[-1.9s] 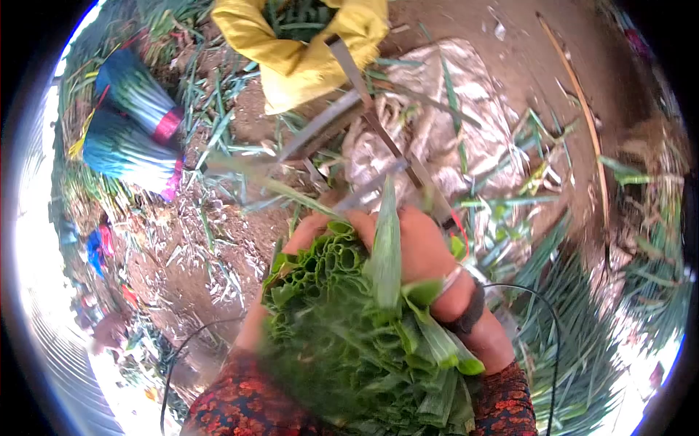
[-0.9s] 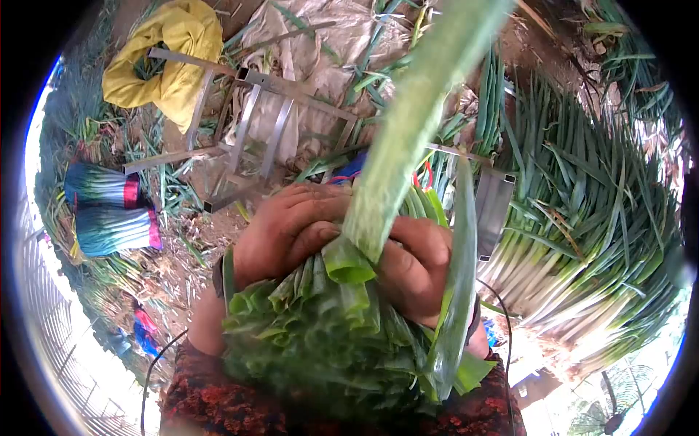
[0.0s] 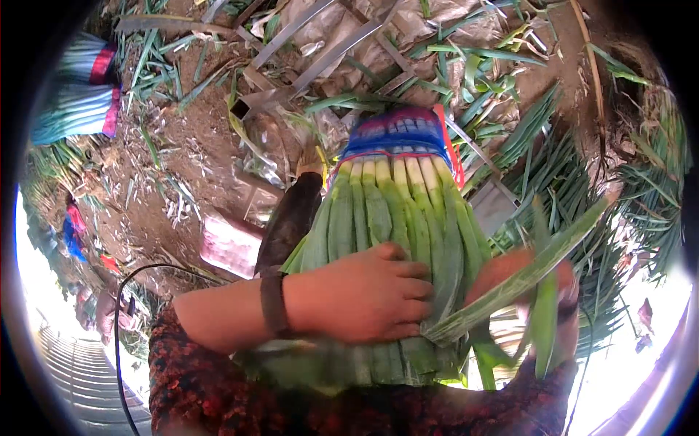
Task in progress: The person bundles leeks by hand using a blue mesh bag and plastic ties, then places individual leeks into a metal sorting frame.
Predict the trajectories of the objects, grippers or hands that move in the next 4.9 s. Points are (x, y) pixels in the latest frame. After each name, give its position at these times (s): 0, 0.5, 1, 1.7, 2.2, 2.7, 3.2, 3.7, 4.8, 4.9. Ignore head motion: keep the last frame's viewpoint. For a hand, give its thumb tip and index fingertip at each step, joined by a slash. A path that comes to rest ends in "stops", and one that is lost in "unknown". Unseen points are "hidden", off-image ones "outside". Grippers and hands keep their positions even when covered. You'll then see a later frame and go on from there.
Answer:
bundle of leeks: (388, 240) (367, 238) (355, 228) (365, 272) (381, 269) (388, 275) (390, 293) (385, 295) (305, 291) (316, 300)
blue mesh bag with red drawstring: (395, 136) (377, 134) (387, 128) (372, 132) (392, 154) (412, 180) (451, 196) (468, 215) (441, 250) (450, 263)
long leek leaf: (524, 272) (518, 237) (521, 217) (466, 199) (425, 183) (403, 193) (469, 215) (501, 144) (437, 95) (468, 143)
left hand: (408, 331)/(422, 309) (410, 330)/(412, 310) (420, 320)/(423, 300) (347, 193)/(346, 183) (315, 274)/(299, 270) (296, 297)/(292, 282) (270, 286)/(272, 279) (248, 344)/(255, 316) (174, 280)/(174, 240) (175, 281)/(176, 256)
right hand: (533, 305)/(482, 306) (405, 198)/(403, 201) (369, 153)/(370, 151) (389, 175)/(373, 160) (488, 237)/(490, 227) (464, 276)/(466, 264) (447, 359)/(457, 341) (435, 310)/(435, 301) (359, 376)/(350, 362) (376, 382)/(367, 374)

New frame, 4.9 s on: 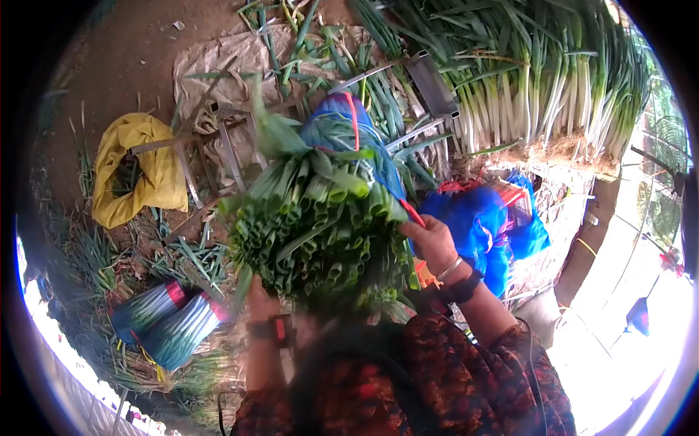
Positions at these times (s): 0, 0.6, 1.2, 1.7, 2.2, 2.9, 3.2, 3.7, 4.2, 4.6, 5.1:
bundle of leeks: (322, 218) (394, 262) (417, 257) (421, 257) (425, 272) (421, 246) (427, 249) (435, 254) (428, 237) (389, 248) (417, 213)
blue mesh bag with red drawstring: (347, 136) (398, 175) (428, 198) (431, 190) (430, 189) (422, 191) (430, 194) (441, 193) (432, 187) (389, 189) (417, 168)
long leek leaf: (268, 120) (327, 132) (380, 161) (392, 154) (438, 297) (360, 216) (521, 148) hidden hidden hidden hidden
torn leek leaf piece: hidden hidden hidden hidden hidden hidden hidden hidden hidden (424, 214) (442, 197)
left hand: (278, 284)/(270, 271) (326, 334)/(324, 325) (290, 248)/(288, 243) (413, 217)/(419, 203) (426, 241)/(434, 218) (408, 239)/(428, 221) (416, 235)/(430, 217) (433, 230)/(433, 224) (424, 188)/(423, 186) (395, 177)/(393, 174) (412, 168)/(410, 167)
right hand: (402, 224)/(402, 229) (472, 255)/(474, 264) (492, 274)/(489, 274) (478, 238)/(476, 216) (447, 243)/(442, 255) (407, 263)/(396, 257) (507, 175)/(512, 160) (472, 239)/(469, 240) (454, 218)/(452, 214) (411, 197)/(410, 194) (436, 206)/(432, 189)

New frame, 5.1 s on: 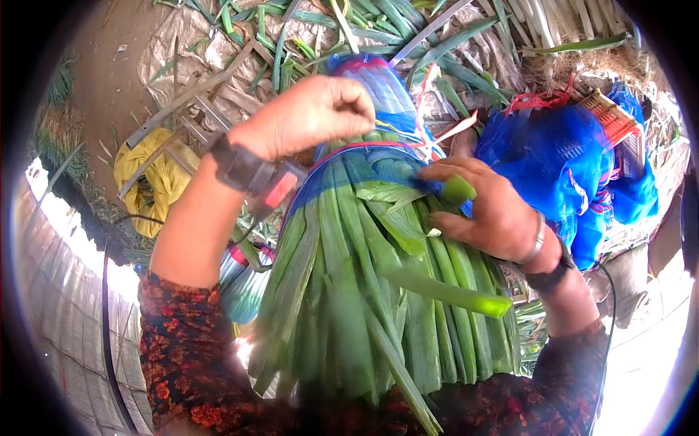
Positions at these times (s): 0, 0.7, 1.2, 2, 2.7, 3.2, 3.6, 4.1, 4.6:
bundle of leeks: (377, 251) (379, 242) (379, 240) (391, 242) (394, 243) (382, 247) (377, 240) (375, 239) (370, 239)
blue mesh bag with red drawstring: (382, 125) (366, 115) (373, 109) (390, 102) (392, 116) (381, 98) (372, 100) (371, 111) (369, 113)
torn leek leaf piece: (457, 191) (550, 158) hidden hidden hidden hidden hidden hidden hidden
left hand: (369, 129)/(367, 125) (356, 188)/(373, 173) (354, 203)/(364, 176) (375, 159)/(370, 152) (364, 136)/(362, 131) (373, 115)/(370, 112) (369, 159)/(370, 141) (362, 150)/(360, 140) (358, 157)/(354, 142)
right hand: (441, 215)/(430, 172) (599, 140)/(596, 109) (418, 227)/(413, 211) (436, 203)/(422, 186) (442, 161)/(431, 152) (402, 158)/(388, 144) (405, 141)/(394, 134) (421, 164)/(423, 158) (418, 122)/(418, 121)

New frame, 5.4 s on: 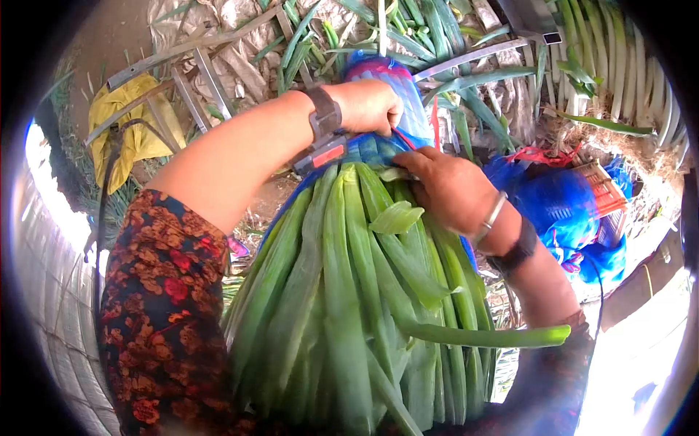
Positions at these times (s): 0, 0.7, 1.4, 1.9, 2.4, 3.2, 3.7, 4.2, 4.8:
bundle of leeks: (360, 262) (355, 261) (371, 260) (372, 269) (437, 253) (420, 279) (423, 290) (445, 303) (383, 350)
blue mesh bag with red drawstring: (388, 120) (370, 115) (392, 117) (397, 131) (463, 148) (452, 160) (462, 182) (475, 184) (414, 235)
torn leek leaf piece: (395, 174) (469, 138) hidden hidden hidden hidden hidden hidden hidden
left hand: (386, 132)/(386, 126) (342, 210)/(344, 202) (377, 177)/(375, 172) (322, 124)/(330, 108) (375, 321)/(392, 313) (368, 171)/(366, 161) (368, 227)/(363, 226) (355, 248)/(353, 237) (259, 270)/(252, 267)
right hand: (422, 188)/(405, 163) (491, 124)/(485, 109) (494, 191)/(489, 187) (502, 209)/(498, 200) (410, 384)/(401, 371) (484, 239)/(478, 235) (506, 242)/(496, 239) (488, 257)/(481, 239) (527, 412)/(530, 404)

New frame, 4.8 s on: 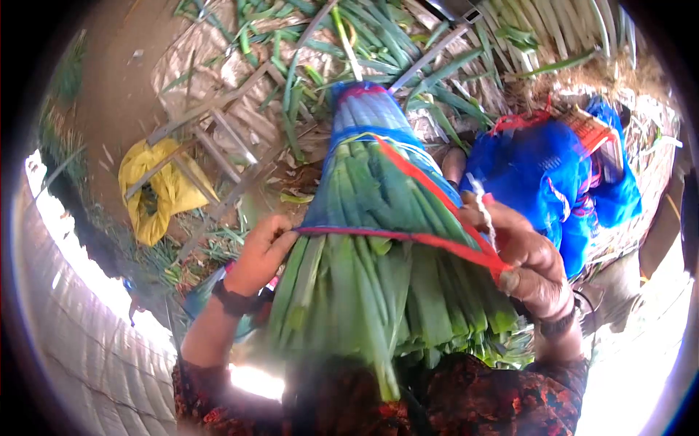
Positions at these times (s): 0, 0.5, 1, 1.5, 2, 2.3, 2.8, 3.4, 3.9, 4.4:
bundle of leeks: (377, 256) (302, 347) (338, 380) (488, 327) (489, 285) (503, 272) (547, 277) (531, 300) (529, 294) (455, 281)
blue mesh bag with red drawstring: (371, 169) (287, 321) (337, 353) (495, 310) (494, 266) (505, 255) (559, 213) (536, 279) (539, 270) (467, 217)
left hand: (293, 240)/(287, 238) (291, 386)/(284, 374) (272, 369)/(246, 362) (348, 298)/(339, 277) (466, 203)/(465, 198) (479, 219)/(469, 205) (532, 278)/(529, 268) (527, 267)/(534, 262) (508, 339)/(523, 302) (460, 210)/(454, 203)
right hand: (505, 276)/(506, 269) outside outside (470, 427)/(467, 418) (524, 396)/(515, 392) (549, 369)/(547, 361) (581, 268)/(573, 253) (591, 264)/(602, 245) (513, 352)/(525, 338) (492, 240)/(487, 224)

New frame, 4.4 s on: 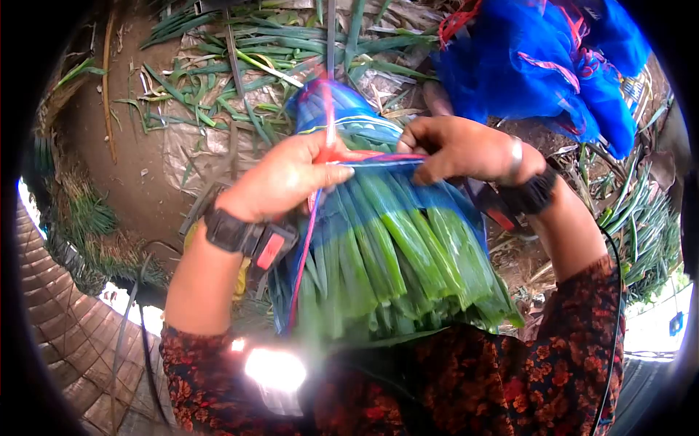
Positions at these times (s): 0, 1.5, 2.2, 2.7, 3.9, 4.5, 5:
bundle of leeks: (388, 245) (374, 211) (381, 219) (393, 228) (382, 208) (386, 202) (387, 189)
blue mesh bag with red drawstring: (366, 174) (314, 188) (313, 193) (320, 186) (318, 101) (362, 110) (381, 115)
left hand: (346, 176)/(350, 168) (374, 96)/(376, 83) (361, 100)/(361, 96) (370, 109)/(365, 103) (374, 117)/(383, 106) (345, 123)/(350, 118) (351, 162)/(352, 160)
right hand: (414, 180)/(406, 164) (402, 147)/(393, 144) (396, 143)/(395, 141) (390, 138)/(390, 137) (397, 138)/(409, 139) (495, 46)/(485, 41) (442, 215)/(431, 203)

